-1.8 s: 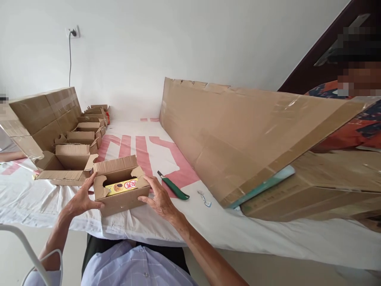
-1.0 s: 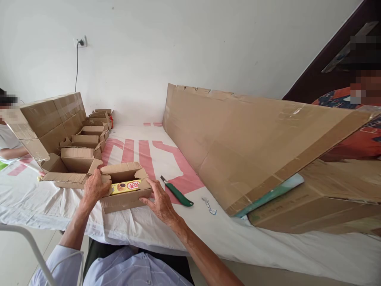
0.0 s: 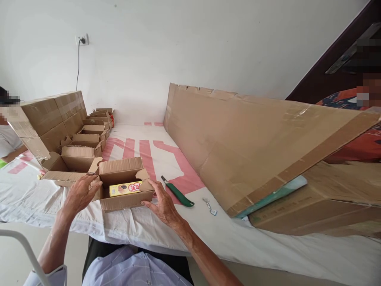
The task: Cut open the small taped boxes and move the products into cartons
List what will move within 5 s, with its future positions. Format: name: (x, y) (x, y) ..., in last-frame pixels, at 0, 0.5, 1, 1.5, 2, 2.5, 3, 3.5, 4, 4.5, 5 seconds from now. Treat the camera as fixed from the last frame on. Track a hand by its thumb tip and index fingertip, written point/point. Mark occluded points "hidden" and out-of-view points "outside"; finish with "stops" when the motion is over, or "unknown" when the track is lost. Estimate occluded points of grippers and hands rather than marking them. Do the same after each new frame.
yellow snack box: (126, 189) (126, 189) (126, 189) (126, 189) (126, 189) (126, 189) (126, 189) (132, 187) (126, 186) (126, 181) (126, 169)
left hand: (99, 180)/(99, 177) (112, 187)/(106, 170) (116, 190)/(106, 168) (118, 192)/(108, 171) (118, 196)/(107, 170) (119, 197)/(108, 170) (116, 206)/(109, 171) (114, 202)/(109, 170) (115, 202)/(110, 170) (115, 200)/(107, 168) (111, 179)/(104, 161)
right hand: (143, 198)/(146, 180) (142, 185)/(145, 174) (144, 176)/(142, 168) (140, 176)/(140, 167) (157, 176)/(156, 168) (143, 190)/(143, 187) (155, 180)/(151, 179) (145, 182)/(141, 179) (146, 190)/(142, 189) (138, 176)/(133, 170) (140, 158)/(138, 154)

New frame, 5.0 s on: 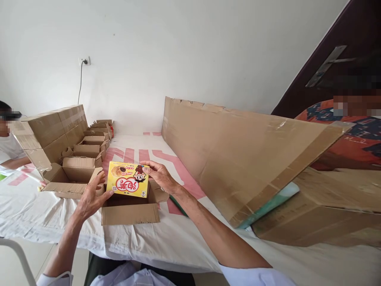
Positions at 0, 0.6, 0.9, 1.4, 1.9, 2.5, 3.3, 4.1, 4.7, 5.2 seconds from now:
yellow snack box: (128, 180) (124, 175) (125, 166) (125, 172) (124, 170) (123, 170) (124, 168) (124, 167) (124, 161) (126, 164)
left hand: (112, 190)/(106, 171) (106, 168)/(103, 161) (118, 180)/(112, 165) (110, 171)/(109, 164) (118, 173)/(110, 165) (117, 175)/(110, 165) (111, 178)/(110, 164) (110, 178)/(110, 164) (111, 172)/(109, 157) (113, 174)/(110, 160)
right hand: (141, 168)/(139, 165) (137, 178)/(132, 170) (131, 180)/(129, 174) (139, 175)/(137, 173) (133, 176)/(134, 171) (133, 177)/(134, 171) (134, 175)/(133, 169) (134, 173)/(133, 167) (135, 165)/(131, 161) (137, 168)/(133, 166)

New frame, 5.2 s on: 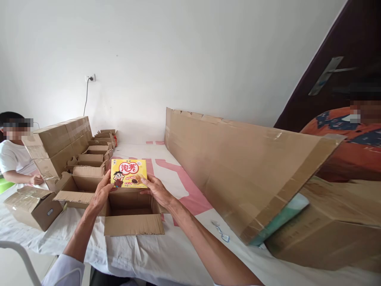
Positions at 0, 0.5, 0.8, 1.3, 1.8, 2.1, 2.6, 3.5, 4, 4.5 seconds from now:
open small cardboard box: (133, 208) (134, 210) (143, 218) (146, 226) stops
yellow snack box: (129, 173) (143, 166) (148, 167) (155, 171) (175, 172) (173, 172) (170, 173) (164, 174) (163, 175) (161, 176)
left hand: (116, 184)/(114, 169) (127, 230)/(126, 225) (134, 239)/(132, 237) (103, 216)/(106, 215) (78, 220)/(79, 216) (97, 227)/(96, 223) (91, 225)/(91, 225) (78, 233)/(83, 222) (70, 221)/(74, 218) (69, 222)/(71, 217)
right hand: (140, 178)/(136, 176) (157, 176)/(152, 175) (161, 177)/(156, 175) (167, 182)/(162, 177) (182, 187)/(177, 182) (180, 188)/(175, 182) (178, 188)/(172, 182) (169, 190)/(165, 184) (167, 189)/(165, 185) (165, 191)/(164, 185)

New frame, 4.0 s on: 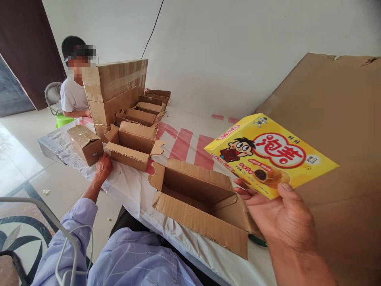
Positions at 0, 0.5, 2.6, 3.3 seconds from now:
left hand: (109, 163)/(111, 161) (108, 163)/(109, 159) (120, 179)/(121, 181) (104, 187)/(99, 191)

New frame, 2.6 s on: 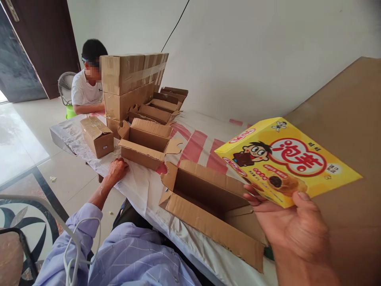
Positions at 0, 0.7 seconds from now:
left hand: (127, 171)/(128, 173) (113, 176)/(107, 179)

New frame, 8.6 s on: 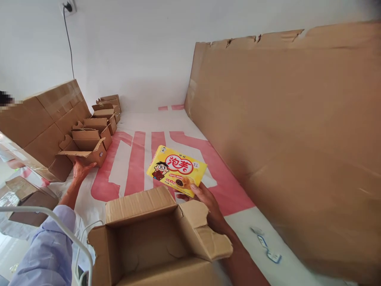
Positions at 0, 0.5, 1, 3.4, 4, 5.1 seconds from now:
open small cardboard box: (152, 242) (152, 242) (156, 252) (70, 169) (69, 176) (73, 177)
yellow snack box: (177, 170) (183, 168) (171, 173) (98, 162) (98, 166) hidden
green utility knife: hidden hidden hidden (206, 212) (197, 205) (205, 221)
left hand: (96, 163)/(82, 159) (102, 216)/(103, 192) (110, 234)/(115, 211) (88, 186)/(69, 172) (90, 187)/(68, 181) (93, 191)/(74, 183)
right hand: (188, 183)/(185, 180) (190, 182)/(190, 181) (181, 186)/(181, 182) (102, 180)/(95, 172) (196, 210)/(195, 203) (98, 180)/(96, 179)

